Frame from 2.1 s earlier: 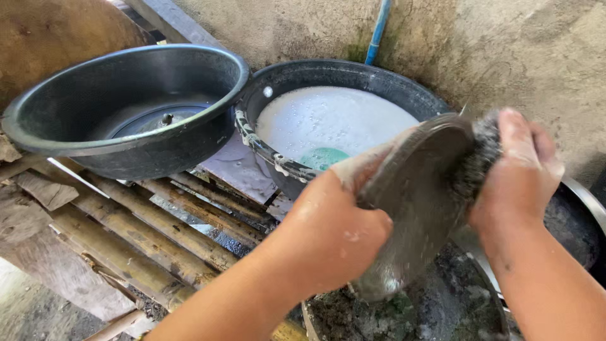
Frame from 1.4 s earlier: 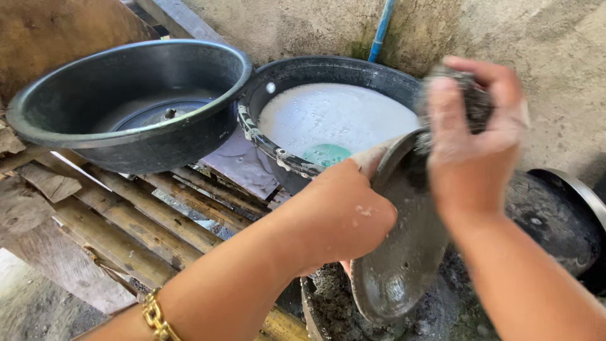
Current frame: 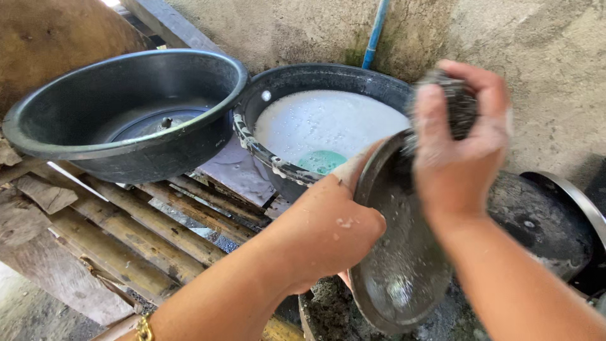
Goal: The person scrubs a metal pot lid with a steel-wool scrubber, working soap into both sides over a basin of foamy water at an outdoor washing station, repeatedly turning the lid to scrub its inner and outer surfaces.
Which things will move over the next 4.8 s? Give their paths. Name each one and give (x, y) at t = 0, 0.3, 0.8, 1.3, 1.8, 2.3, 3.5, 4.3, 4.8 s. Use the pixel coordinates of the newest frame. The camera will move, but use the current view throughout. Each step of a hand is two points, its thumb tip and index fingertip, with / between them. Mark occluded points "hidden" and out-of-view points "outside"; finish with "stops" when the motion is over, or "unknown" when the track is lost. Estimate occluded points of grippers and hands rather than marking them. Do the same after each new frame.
round metal pot lid: (402, 235) (398, 217) (395, 183) (403, 232) (394, 217) (393, 213) (394, 223) (392, 220) (384, 216)
steel-wool scrubber: (450, 109) (452, 125) (452, 150) (396, 105) (439, 96) (443, 108) (455, 124) (440, 118) (447, 148)
left hand: (374, 226)/(399, 151) (374, 216)/(400, 137) (370, 199)/(384, 107) (380, 214)/(399, 161) (370, 213)/(393, 146) (362, 208)/(390, 151) (383, 233)/(399, 142) (374, 235)/(402, 147) (365, 231)/(399, 150)
right hand: (423, 88)/(440, 76) (435, 91)/(451, 81) (484, 94)/(482, 100) (385, 101)/(396, 76) (412, 72)/(422, 66) (434, 65)/(440, 62) (446, 97)/(468, 81) (438, 67)/(440, 63) (467, 101)/(467, 102)

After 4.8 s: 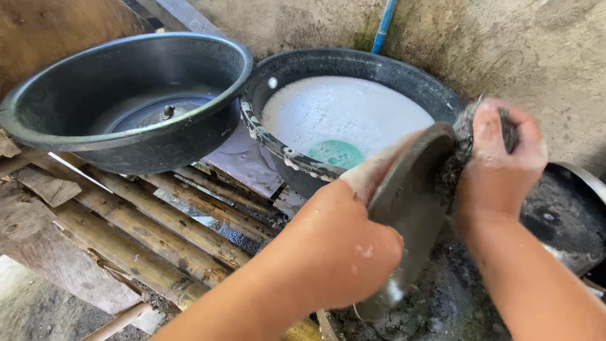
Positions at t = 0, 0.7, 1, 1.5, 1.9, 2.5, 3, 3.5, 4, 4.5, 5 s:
round metal pot lid: (409, 216) (396, 245) (414, 212) (397, 201) (380, 188) (364, 127) (498, 137) (411, 189) (435, 229) (419, 215) (409, 219)
steel-wool scrubber: (469, 140) (413, 109) (470, 129) (466, 111) (411, 143) (378, 195) (588, 242) (501, 213) (510, 140) (499, 123) (502, 122)
left hand: (389, 234)/(424, 144) (380, 222)/(410, 147) (397, 223)/(420, 127) (371, 200)/(385, 121) (359, 189)/(379, 110) (357, 102)/(353, 89) (354, 142)/(374, 159) (387, 148)/(418, 164) (441, 193)/(467, 185) (431, 176)/(455, 171) (436, 181)/(451, 175)
right hand: (495, 89)/(492, 90) (410, 97)/(418, 80) (502, 74)/(496, 81) (447, 88)/(475, 71) (390, 149)/(407, 120) (346, 229)/(356, 159) (600, 148)/(561, 115) (528, 167)/(511, 175) (494, 79)/(494, 61) (497, 98)/(506, 75) (488, 100)/(508, 74)

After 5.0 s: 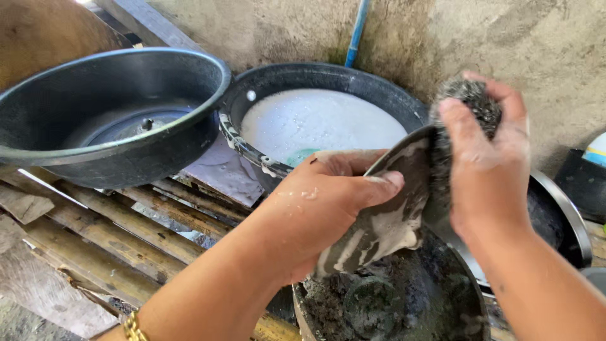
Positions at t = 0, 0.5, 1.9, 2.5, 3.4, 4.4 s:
round metal pot lid: (381, 210) (372, 225) (389, 228) (369, 236) (376, 245) (328, 206)
steel-wool scrubber: (460, 121) (419, 98) (431, 108) (407, 114) (446, 155) (444, 267)
left hand: (402, 174)/(417, 169) (399, 184)/(414, 170) (402, 186)/(413, 207) (385, 198)/(402, 190) (395, 201)/(409, 200) (307, 156)/(334, 174)
right hand: (447, 101)/(464, 79) (400, 110)/(414, 82) (419, 97)/(417, 80) (402, 116)/(409, 95) (463, 133)/(463, 123) (427, 277)/(412, 262)

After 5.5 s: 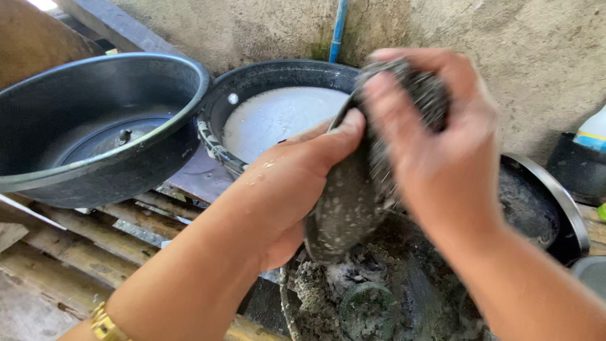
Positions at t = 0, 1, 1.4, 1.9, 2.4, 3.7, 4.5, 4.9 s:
round metal pot lid: (348, 189) (376, 192) (370, 228) (372, 220) (376, 224) (372, 198) (365, 222) (399, 186)
steel-wool scrubber: (409, 109) (427, 100) (401, 85) (408, 88) (409, 88) (425, 130) (415, 142) (458, 129)
left hand: (361, 111)/(393, 125) (389, 209)/(404, 154) (375, 208)/(380, 181) (401, 184)/(409, 165) (390, 178)/(408, 182) (376, 162)/(397, 164) (386, 172)/(405, 179) (391, 193)/(407, 193)
right hand: (379, 86)/(390, 70) (410, 67)/(425, 60) (367, 79)/(384, 55) (397, 99)/(398, 85) (403, 76)/(398, 55) (410, 84)/(412, 85) (395, 115)/(408, 104) (457, 77)/(444, 82)

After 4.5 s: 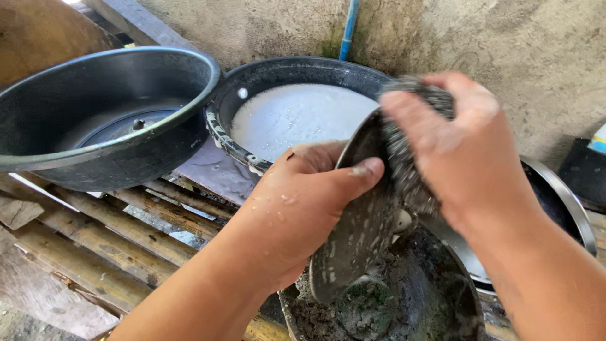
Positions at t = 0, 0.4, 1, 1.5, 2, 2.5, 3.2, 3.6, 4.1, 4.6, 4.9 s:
round metal pot lid: (360, 210) (394, 177) (371, 209) (380, 209) (377, 197) (390, 177) (311, 157) (298, 169) (290, 175) (279, 171) (281, 168)
steel-wool scrubber: (415, 137) (458, 127) (414, 125) (446, 139) (441, 126) (459, 145) (417, 168) (339, 161) (320, 166) (329, 157) (328, 160)
left hand: (381, 163)/(401, 171) (385, 182)/(402, 185) (372, 163)/(394, 151) (370, 140)/(401, 157) (369, 142)/(402, 157) (383, 172)/(397, 183) (238, 114)/(260, 120) (264, 126)/(259, 139) (271, 122)/(280, 122) (279, 123)/(283, 123) (281, 119)/(282, 123)
right hand: (395, 109)/(410, 100) (459, 74)/(447, 79) (389, 104)/(411, 94) (412, 99)/(427, 92) (426, 78)/(453, 72) (455, 97)/(444, 107) (417, 120)/(420, 117) (321, 155)/(338, 142) (306, 161)/(320, 147) (315, 141)/(336, 135) (313, 147)/(335, 141)

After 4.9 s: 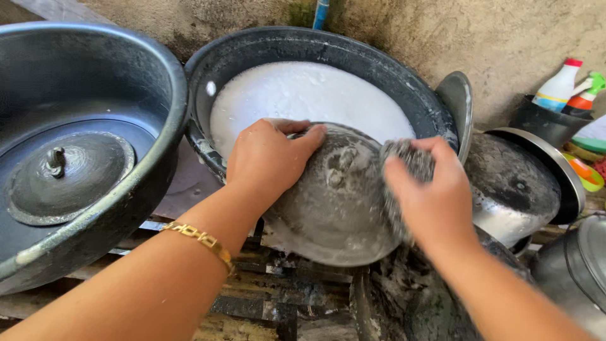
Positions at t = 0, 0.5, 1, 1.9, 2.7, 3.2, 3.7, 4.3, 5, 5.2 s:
steel-wool scrubber: (405, 178) (368, 182) (445, 262) (388, 198) (375, 210) (411, 169) (407, 174) (348, 223) (414, 189) (339, 238)
left hand: (324, 130)/(307, 130) (318, 127)/(298, 130) (321, 131)/(304, 131) (319, 131)/(303, 136) (317, 129)/(301, 134) (320, 132)/(305, 139) (318, 132)/(303, 138) (318, 130)/(303, 136) (318, 135)/(302, 144) (321, 129)/(305, 135)
right hand: (383, 165)/(402, 150) (352, 171)/(375, 146) (457, 291)/(455, 264) (397, 182)/(405, 154) (356, 206)/(363, 184) (382, 161)/(396, 146) (388, 160)/(408, 146) (352, 208)/(357, 189) (385, 176)/(402, 163) (338, 235)/(346, 214)

